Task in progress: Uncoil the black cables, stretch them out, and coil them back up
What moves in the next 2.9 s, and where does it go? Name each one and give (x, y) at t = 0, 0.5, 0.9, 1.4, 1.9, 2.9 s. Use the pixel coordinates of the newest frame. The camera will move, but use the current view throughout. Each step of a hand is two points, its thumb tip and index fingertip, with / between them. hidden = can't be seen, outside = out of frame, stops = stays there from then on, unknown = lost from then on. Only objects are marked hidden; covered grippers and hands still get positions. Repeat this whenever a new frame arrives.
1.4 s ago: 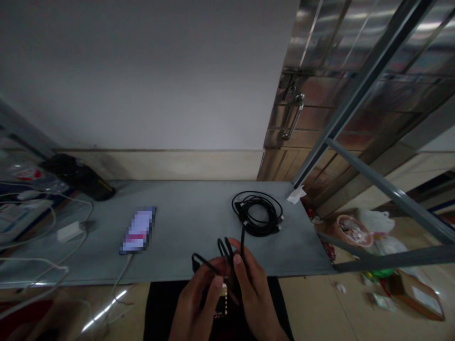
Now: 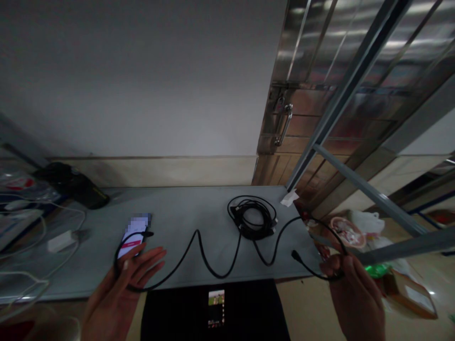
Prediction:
black cable: (224, 265) (221, 256) (212, 255) (194, 251) (191, 249) (186, 233)
left hand: (135, 260)/(143, 247) (182, 259)/(193, 249) (202, 249)/(212, 244) (184, 248)/(186, 252) (185, 255)/(176, 239) (181, 250)/(181, 240)
right hand: (348, 261)/(340, 265) (281, 269)/(266, 260) (227, 282)/(207, 273) (214, 268)/(205, 266) (220, 248)/(213, 233) unknown

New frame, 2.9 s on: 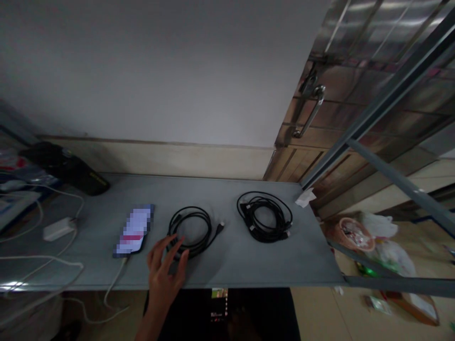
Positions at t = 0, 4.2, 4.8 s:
black cable: (266, 218) (236, 263) (256, 272)
left hand: (185, 250)/(186, 241) (223, 299)/(224, 270) outside/(283, 317)

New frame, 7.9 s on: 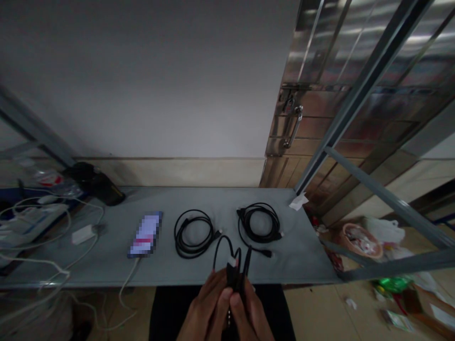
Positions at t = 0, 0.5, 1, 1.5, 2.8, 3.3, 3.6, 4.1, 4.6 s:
black cable: (232, 263) (234, 269) (200, 244) (194, 239) (195, 235) stops
black cable: (259, 224) (259, 224) (259, 224) (259, 224) (259, 224) (258, 227) (256, 231) (247, 225) (246, 243)
left hand: (229, 304)/(240, 278) (235, 331)/(254, 324) (178, 263)/(194, 256) (170, 257)/(191, 241) (254, 248)/(259, 229) (264, 255)/(265, 245) (265, 255)/(265, 254) (258, 238)/(255, 238) (254, 266)/(251, 249)
right hand: (224, 306)/(230, 277) (257, 286)/(245, 301) (218, 238)/(216, 254) (217, 287)/(215, 283) (211, 320)/(214, 308) (218, 315)/(221, 301) (222, 323)/(223, 307) (247, 308)/(243, 295) (276, 288)/(263, 288)

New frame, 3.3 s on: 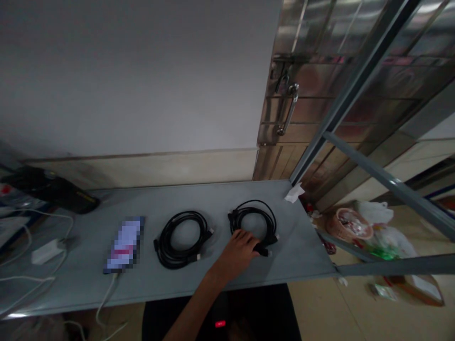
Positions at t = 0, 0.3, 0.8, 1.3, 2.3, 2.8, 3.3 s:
black cable: (252, 225) (250, 231) (237, 232) (237, 256) (250, 287) (255, 278) (231, 280)
left hand: (259, 256)/(260, 245) (260, 257)/(261, 255) (249, 251)/(247, 247) (245, 296)/(242, 266) (73, 292)/(113, 264) (154, 271)/(176, 249) (226, 287)/(236, 268)
right hand: (213, 324)/(215, 307) (217, 331)/(219, 313) (244, 314)/(239, 298) (273, 309)/(258, 306) (430, 317)/(396, 298) (375, 315)/(349, 295) (253, 333)/(239, 320)

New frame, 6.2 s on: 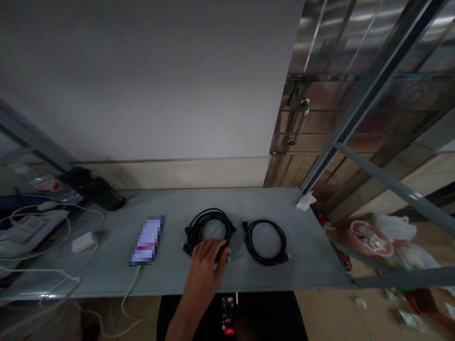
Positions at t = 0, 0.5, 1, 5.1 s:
black cable: (266, 242) (268, 241) (279, 256) (248, 258)
left hand: (226, 251)/(228, 245) (267, 266)/(267, 260) (273, 261)/(272, 256) (223, 294)/(241, 291)

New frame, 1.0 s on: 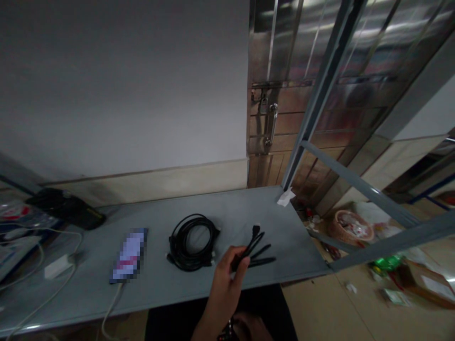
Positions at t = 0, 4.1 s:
black cable: (255, 252) (228, 258)
left hand: (248, 257)/(249, 253) (203, 297)/(220, 291)

